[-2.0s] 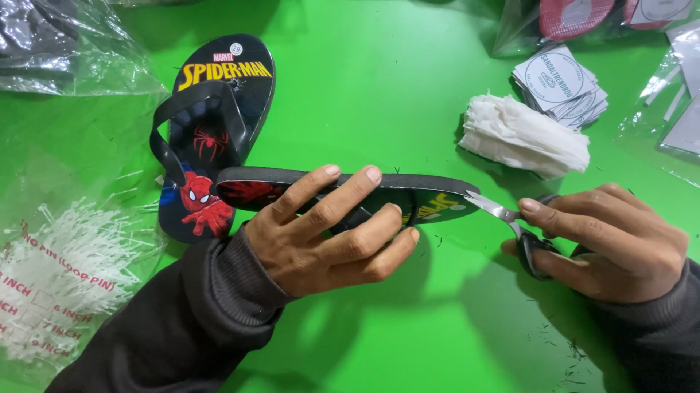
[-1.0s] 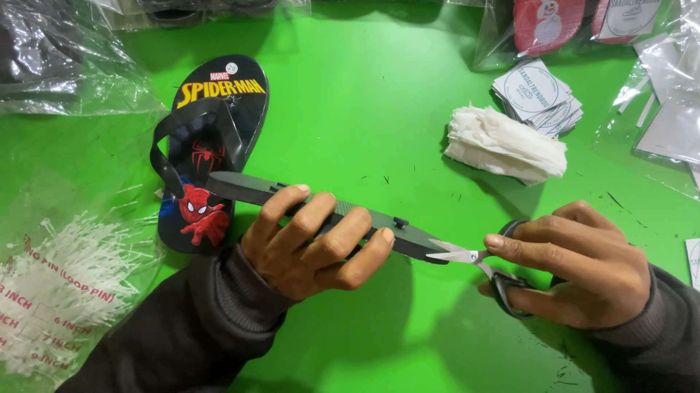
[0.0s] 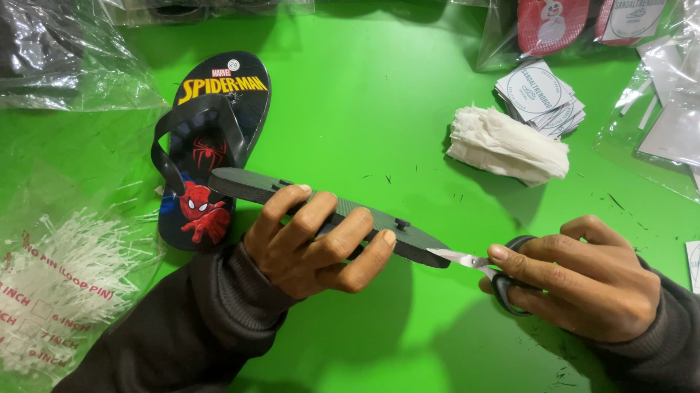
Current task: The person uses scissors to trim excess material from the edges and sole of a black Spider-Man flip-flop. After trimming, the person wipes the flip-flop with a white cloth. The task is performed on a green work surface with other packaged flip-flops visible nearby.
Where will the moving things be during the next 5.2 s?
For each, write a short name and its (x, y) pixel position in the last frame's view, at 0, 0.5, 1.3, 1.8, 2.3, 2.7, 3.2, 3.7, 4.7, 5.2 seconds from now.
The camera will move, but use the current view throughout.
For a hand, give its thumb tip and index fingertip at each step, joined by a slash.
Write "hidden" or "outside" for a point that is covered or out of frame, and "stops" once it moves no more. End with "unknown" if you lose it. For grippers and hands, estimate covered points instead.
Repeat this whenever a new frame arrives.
black Spider-Man flip-flop: (331, 215) (333, 215) (334, 219) (334, 219) (334, 222) (335, 223) (335, 225) (340, 223) stops
black-handled scissors: (487, 267) (487, 274) (486, 279) (486, 279) (486, 281) (487, 282) stops
left hand: (377, 235)/(387, 234) (384, 242)/(392, 240) (390, 248)/(394, 247) (388, 249)/(394, 244) (395, 259)/(400, 247) (394, 257)/(403, 248) (401, 259)/(404, 249) (384, 254)/(392, 262) (393, 274)/(399, 262) (401, 275)/(397, 267)
right hand: (494, 277)/(496, 253) (495, 285)/(494, 258) (494, 291)/(492, 264) (494, 294)/(494, 265) (489, 293)/(490, 266) (496, 295)/(494, 268) (495, 296)/(494, 267) (498, 296)/(495, 266) (499, 297)/(497, 270) (497, 304)/(495, 276)

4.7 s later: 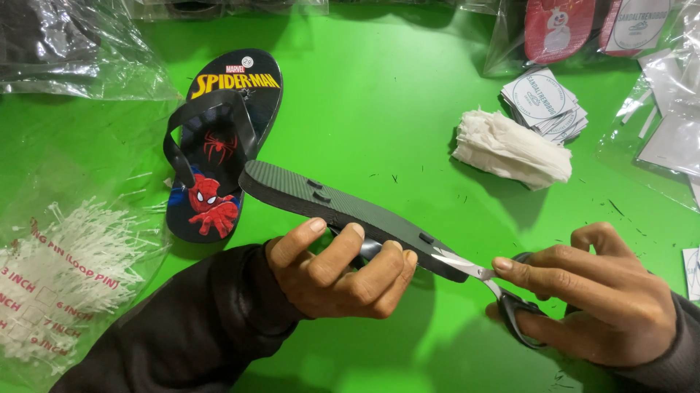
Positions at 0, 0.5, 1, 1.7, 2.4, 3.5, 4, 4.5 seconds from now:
black-handled scissors: (492, 283) (490, 285) (489, 285) (486, 286) (483, 287) (477, 290) stops
left hand: (400, 268)/(406, 257) (408, 269)/(404, 261) (406, 275)/(408, 264) (405, 282)/(408, 267) (413, 281)/(408, 273) (407, 292)/(410, 281) (414, 296)/(411, 285) (413, 301)/(411, 286)
right hand: (501, 296)/(500, 268) (498, 303)/(498, 274) (492, 318)/(495, 272) (495, 301)/(494, 274) (486, 307)/(488, 274) (484, 303)/(484, 274) (476, 318)/(480, 273) (483, 299)/(479, 273)

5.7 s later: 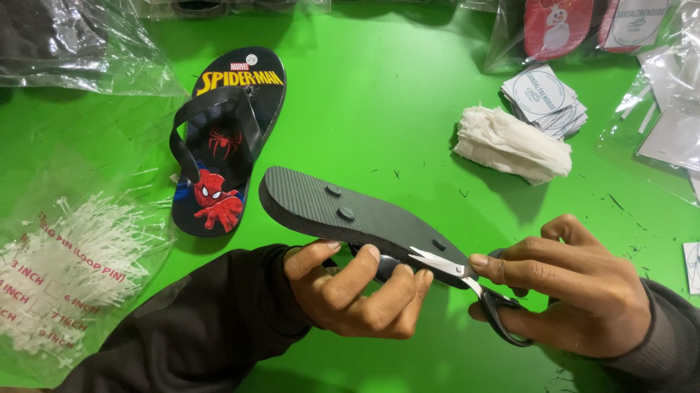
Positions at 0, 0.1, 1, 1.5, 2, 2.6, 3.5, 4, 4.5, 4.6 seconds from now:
black Spider-Man flip-flop: (364, 222) (365, 222) (364, 224) (362, 224) (364, 226) (363, 226) (343, 196) (350, 186) (356, 190) (362, 193)
black-handled scissors: (472, 282) (471, 281) (463, 276) (461, 275) (463, 277) (460, 277) (508, 245) (495, 248) (487, 255) (492, 254)
left hand: (413, 291)/(414, 280) (411, 296)/(417, 278) (414, 291)/(413, 280) (412, 292)/(411, 283) (417, 290)/(408, 285) (416, 295)/(413, 286) (375, 222)/(381, 228) (373, 217)/(370, 217) (370, 215)/(370, 220) (365, 214)/(373, 219)
right hand: (475, 311)/(477, 265) (471, 308)/(474, 266) (466, 303)/(466, 261) (467, 304)/(467, 261) (475, 290)/(468, 263) (473, 290)/(467, 260) (511, 282)/(516, 227) (499, 272)/(504, 231) (493, 262)/(494, 239) (489, 282)/(500, 239)

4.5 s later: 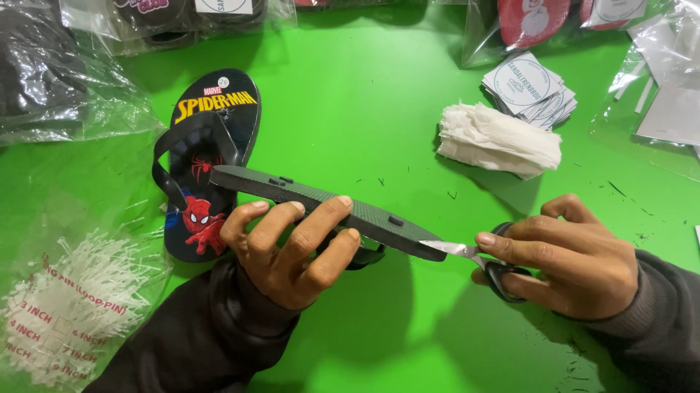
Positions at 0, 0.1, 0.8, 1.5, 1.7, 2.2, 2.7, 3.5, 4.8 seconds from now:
black Spider-Man flip-flop: (330, 209) (334, 211) (340, 241) (335, 241) (334, 239) (333, 236) (332, 232) (330, 229) (325, 228)
black-handled scissors: (479, 258) (484, 257) (494, 273) (490, 280) (491, 278) (484, 284) stops
left hand: (346, 232)/(347, 237) (340, 232)/(348, 237) (343, 274)/(351, 237) (334, 268)/(344, 240) (331, 255)/(347, 240) (327, 242)/(350, 244) (330, 235)/(354, 246) (335, 228)/(358, 244) (344, 235)/(365, 247)
right hand: (487, 264)/(484, 242) (483, 286)/(489, 241) (500, 315)/(491, 251) (484, 312)/(493, 258) (487, 306)/(495, 260) (483, 317)/(490, 265) (480, 317)/(488, 267) (482, 306)/(488, 266) (483, 319)/(488, 270)

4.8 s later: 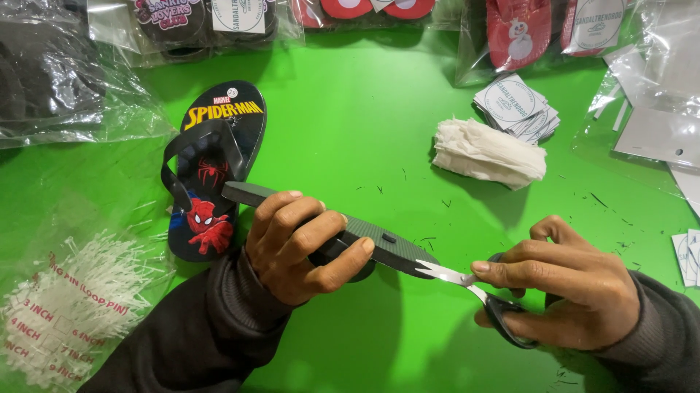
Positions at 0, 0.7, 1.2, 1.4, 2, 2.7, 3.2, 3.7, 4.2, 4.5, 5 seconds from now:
black Spider-Man flip-flop: (330, 228) (330, 230) (332, 231) (331, 232) (331, 232) (357, 263) (368, 264) (365, 264) (357, 263) (356, 263) (344, 259)
black-handled scissors: (475, 287) (472, 287) (471, 286) (470, 288) (469, 289) (489, 279) (492, 288) stops
left hand: (347, 236)/(367, 246) (358, 241)/(371, 248) (359, 251)/(377, 255) (364, 255)/(379, 257) (368, 255)/(381, 258) (351, 273)/(328, 236) (355, 291)/(359, 240) (354, 287)/(358, 238) (346, 282)/(365, 240) (347, 286)/(366, 243) (340, 284)/(364, 241)
right hand: (477, 320)/(482, 272) (476, 318)/(477, 270) (480, 305)/(476, 272) (473, 313)/(474, 272) (474, 315)/(474, 271) (488, 326)/(487, 255) (494, 341)/(486, 267) (495, 330)/(497, 268) (496, 336)/(489, 269) (503, 330)/(493, 272) (496, 327)/(491, 270)

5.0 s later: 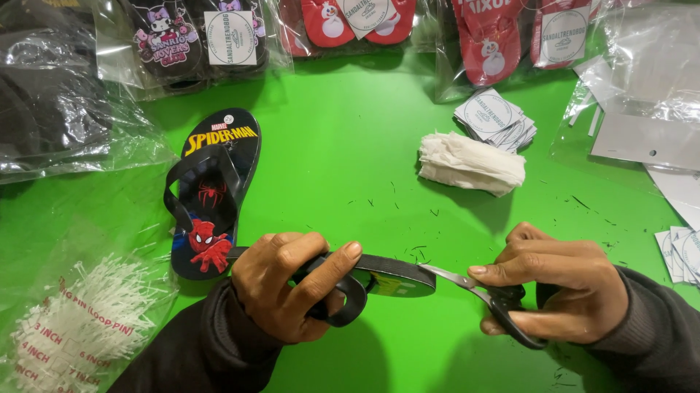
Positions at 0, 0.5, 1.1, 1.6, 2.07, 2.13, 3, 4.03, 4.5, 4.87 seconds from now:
black Spider-Man flip-flop: (335, 269) (332, 264) (328, 261) (324, 263) (319, 256) (318, 255) (318, 251) stops
black-handled scissors: (477, 290) (475, 294) (473, 295) (468, 293) (468, 291) (468, 293) (464, 295) (460, 298) (461, 301) (466, 277)
left hand: (332, 292)/(353, 251) (331, 288)/(358, 258) (320, 273)/(358, 257) (353, 272)/(373, 265) (358, 265)/(370, 262) (359, 265)/(370, 262) (363, 268)/(374, 266) (370, 276)/(377, 270) (369, 277)/(379, 270) (368, 259)/(371, 252)
right hand: (486, 329)/(477, 274) (489, 329)/(474, 281) (488, 330)/(472, 281) (480, 330)/(466, 277) (473, 317)/(470, 276) (474, 316)/(471, 276) (469, 322)/(466, 280) (466, 324)/(462, 282) (465, 327)/(461, 283) (476, 295)/(470, 262)

